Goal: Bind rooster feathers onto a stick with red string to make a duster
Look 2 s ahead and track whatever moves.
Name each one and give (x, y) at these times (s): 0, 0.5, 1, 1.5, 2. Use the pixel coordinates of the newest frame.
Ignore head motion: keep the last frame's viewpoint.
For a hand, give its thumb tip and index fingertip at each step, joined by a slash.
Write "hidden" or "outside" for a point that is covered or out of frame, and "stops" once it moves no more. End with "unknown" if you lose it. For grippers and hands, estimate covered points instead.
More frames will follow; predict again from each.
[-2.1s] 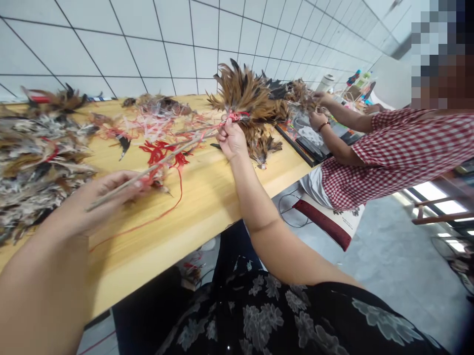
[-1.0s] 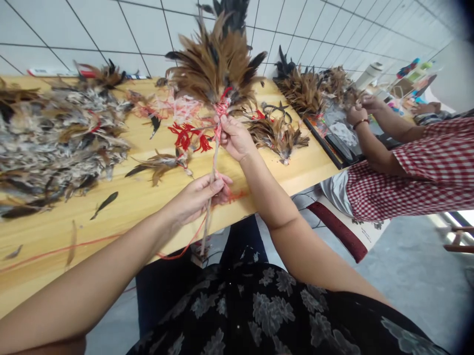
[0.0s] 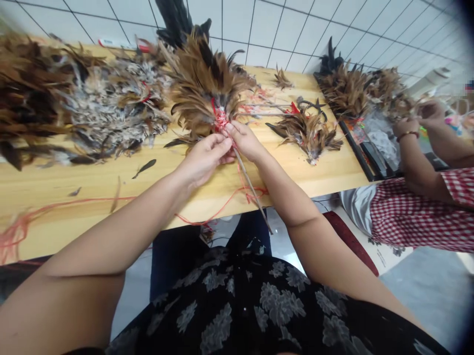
feather duster on a stick: (207, 91) (262, 78) (318, 84) (328, 85) (317, 83)
long red string: (218, 212) (206, 205) (218, 210) (220, 209) (208, 185)
left hand: (239, 136)/(228, 146) (253, 180)/(248, 174) (243, 192)/(240, 188) (226, 201)/(213, 212) (224, 203)/(215, 164)
right hand: (215, 121)/(226, 135) (257, 87)/(251, 108) (303, 92)/(293, 105) (303, 85)/(290, 105) (302, 84)/(286, 100)

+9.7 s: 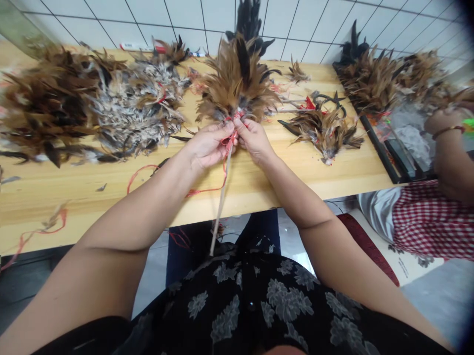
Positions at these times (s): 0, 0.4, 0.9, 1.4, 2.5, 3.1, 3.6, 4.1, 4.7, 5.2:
feather duster on a stick: (238, 91) (241, 90) (236, 94) (233, 99) (235, 103) (236, 100) (233, 94) (249, 79) (232, 91) (231, 93)
right hand: (222, 111)/(235, 127) (221, 113)/(237, 128) (221, 111)/(237, 129) (218, 119)/(236, 133) (210, 125)/(228, 138) (216, 111)/(234, 133) (219, 111)/(232, 128) (227, 108)/(241, 119) (224, 129)/(231, 134) (215, 123)/(231, 136)

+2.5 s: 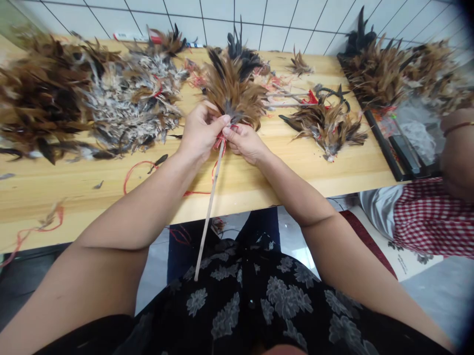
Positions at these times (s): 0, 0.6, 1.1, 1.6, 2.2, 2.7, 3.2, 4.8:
feather duster on a stick: (234, 97) (235, 93) (232, 86) (249, 71) (231, 84) (230, 86) (234, 85) (230, 82)
left hand: (234, 114)/(215, 117) (233, 118)/(222, 116) (232, 115)/(222, 116) (244, 113)/(230, 122) (236, 114)/(223, 125) (235, 118)/(222, 124) (241, 116)/(225, 123) (236, 114)/(222, 124)
right hand: (209, 120)/(227, 133) (214, 105)/(234, 129) (218, 105)/(232, 124) (226, 102)/(241, 114) (223, 124)/(230, 129) (213, 117)/(231, 131) (218, 114)/(236, 129) (220, 117)/(235, 125)

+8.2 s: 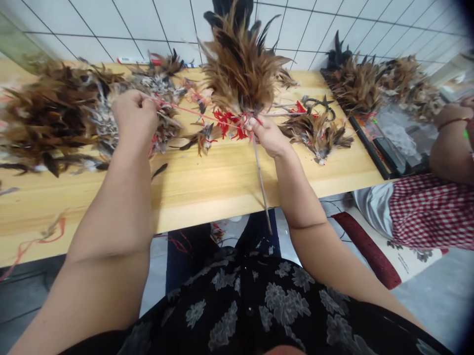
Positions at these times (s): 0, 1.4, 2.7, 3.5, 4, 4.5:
feather duster on a stick: (241, 79) (287, 73) hidden (202, 204) (274, 64) (243, 100)
long red string: (189, 112) (240, 129) (250, 129) (228, 172) (250, 137) (241, 141)
left hand: (146, 106)/(156, 105) (211, 138)/(211, 144) (232, 149)/(231, 153) (221, 153)/(217, 152) (240, 156)/(237, 158) (236, 156)/(236, 162)
right hand: (240, 110)/(245, 127) (282, 116)/(275, 118) unknown

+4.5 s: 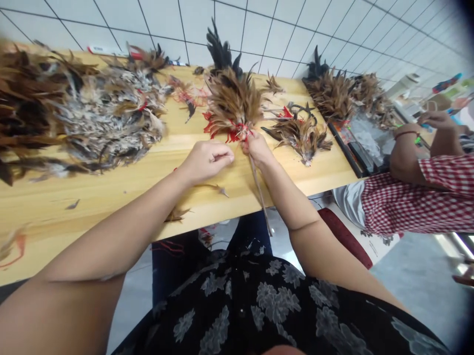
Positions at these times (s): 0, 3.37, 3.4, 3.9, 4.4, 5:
feather duster on a stick: (236, 104) (247, 96) (245, 93) (252, 109) (241, 103) (249, 106)
long red string: (236, 144) (215, 192) stops
small tuft of brown feathers: hidden (295, 126) (294, 121) (241, 89) (234, 108) (243, 111)
left hand: (231, 158)/(230, 164) (285, 116)/(297, 117) (285, 112)/(299, 113) (240, 112)/(227, 105) (238, 132)/(232, 133) (237, 135)/(230, 132)
right hand: (243, 133)/(242, 135) (235, 124)/(231, 124) (235, 124)/(231, 124) (235, 132)/(241, 132) (232, 130)/(234, 135) (222, 132)/(233, 138)

